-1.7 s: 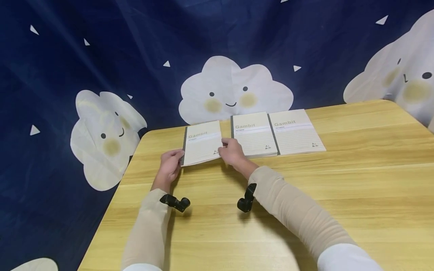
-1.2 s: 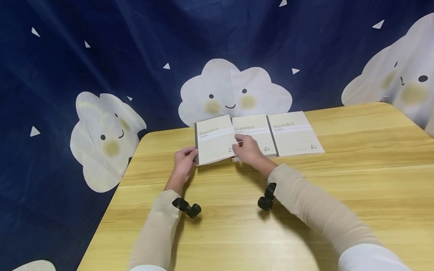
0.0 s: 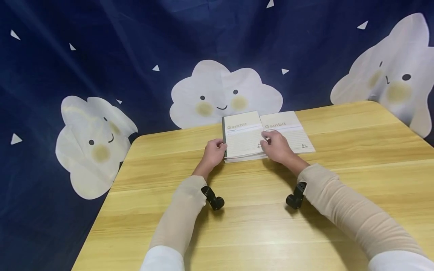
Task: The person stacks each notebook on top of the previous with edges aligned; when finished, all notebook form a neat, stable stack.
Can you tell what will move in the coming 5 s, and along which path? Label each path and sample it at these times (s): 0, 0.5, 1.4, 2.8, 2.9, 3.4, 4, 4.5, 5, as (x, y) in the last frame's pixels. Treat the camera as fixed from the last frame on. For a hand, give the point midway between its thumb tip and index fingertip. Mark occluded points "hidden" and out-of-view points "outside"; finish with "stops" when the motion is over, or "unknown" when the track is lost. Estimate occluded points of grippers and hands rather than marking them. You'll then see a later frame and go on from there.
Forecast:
left hand: (225, 145) (224, 148) (250, 139) (281, 164) (281, 166) (276, 161) (282, 162) (282, 162) (282, 157)
right hand: (263, 142) (261, 145) (281, 135) (309, 133) (310, 132) (312, 132) (311, 138) (312, 139) (317, 139)

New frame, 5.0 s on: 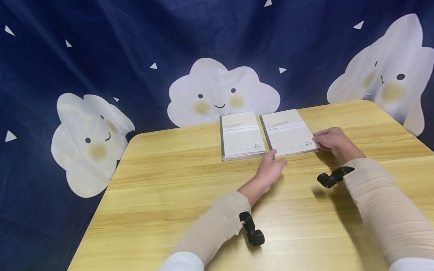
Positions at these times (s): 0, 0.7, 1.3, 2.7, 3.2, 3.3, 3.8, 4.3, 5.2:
cream Gambol notebook with gray spine: (289, 132) (290, 131) (292, 131) (287, 127) (261, 125) (257, 125) (242, 130) (240, 132) (241, 134)
left hand: (280, 155) (276, 151) (277, 148) (269, 147) (241, 145) (236, 146) (222, 149) (221, 151) (198, 132)
right hand: (314, 138) (315, 139) (318, 137) (313, 133) (285, 130) (280, 130) (262, 134) (260, 139) (272, 126)

